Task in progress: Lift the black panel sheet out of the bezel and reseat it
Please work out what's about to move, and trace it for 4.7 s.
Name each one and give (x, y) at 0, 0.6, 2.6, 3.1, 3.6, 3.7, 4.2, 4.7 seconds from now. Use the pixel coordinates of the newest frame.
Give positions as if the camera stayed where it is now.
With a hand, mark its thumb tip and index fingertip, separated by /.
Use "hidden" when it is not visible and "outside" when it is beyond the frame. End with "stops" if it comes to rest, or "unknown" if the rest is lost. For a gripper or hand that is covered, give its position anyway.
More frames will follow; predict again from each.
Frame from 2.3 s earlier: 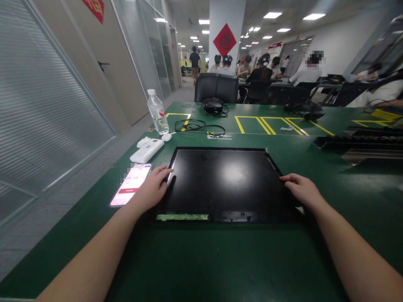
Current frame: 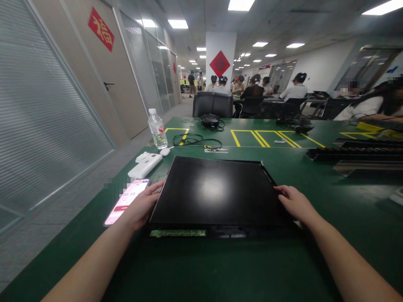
black panel sheet: (219, 190) (218, 190) (307, 166) (307, 171) (303, 173) (301, 173) (296, 171) (295, 171)
left hand: (169, 196)/(170, 181) (171, 192)/(172, 181) (178, 204)/(184, 192) (180, 207)/(186, 194) (181, 208)/(183, 194) stops
right hand: (279, 194)/(272, 190) (279, 194)/(272, 190) (335, 186)/(340, 179) (329, 187)/(337, 183) (321, 190)/(329, 190) (317, 191)/(326, 190) (311, 191)/(317, 186) (309, 190)/(315, 185)

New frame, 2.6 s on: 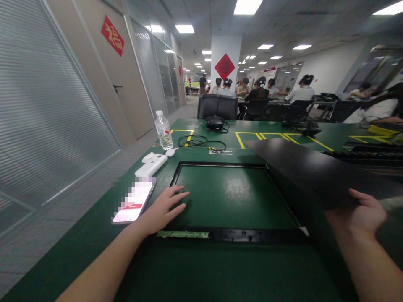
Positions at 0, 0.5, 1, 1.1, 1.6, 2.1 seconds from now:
black panel sheet: (315, 169) (315, 175) (311, 177) (309, 177) (303, 175) (302, 175)
right hand: (345, 191)/(350, 184) (339, 193)/(348, 188) (330, 195)/(339, 195) (326, 196)/(335, 195) (319, 196)/(326, 191) (317, 195)/(324, 190)

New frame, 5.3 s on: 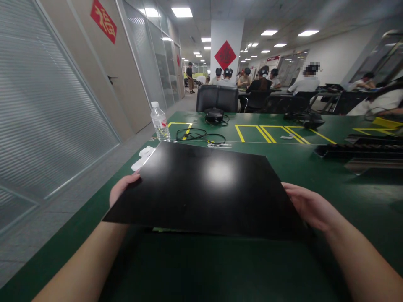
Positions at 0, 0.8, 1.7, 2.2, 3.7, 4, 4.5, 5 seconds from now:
black panel sheet: (210, 186) (208, 182) (219, 185) (215, 180) (220, 184) stops
right hand: (281, 192)/(274, 187) (288, 184)/(284, 173) (288, 184)/(286, 178) (287, 184)/(283, 177) (287, 184)/(285, 180) (287, 184)/(286, 181) (283, 187)/(282, 184) (282, 187)/(282, 183)

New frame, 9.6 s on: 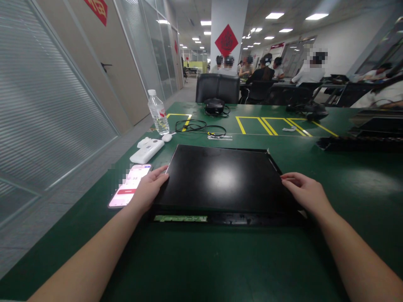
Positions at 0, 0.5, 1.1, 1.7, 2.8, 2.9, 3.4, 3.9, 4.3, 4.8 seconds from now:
left hand: (170, 174)/(170, 166) (169, 174)/(171, 166) (170, 174)/(171, 167) (172, 173)/(172, 167) (171, 175)/(171, 165) (171, 175)/(172, 165) (172, 174)/(172, 166) (172, 177)/(172, 171) (172, 180)/(172, 174) (175, 181)/(172, 175)

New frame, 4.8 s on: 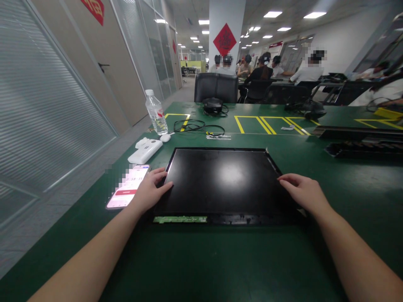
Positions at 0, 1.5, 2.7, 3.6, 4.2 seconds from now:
left hand: (173, 182)/(170, 175) (172, 182)/(171, 176) (175, 184)/(176, 175) (174, 210)/(186, 195) (173, 210)/(186, 190)

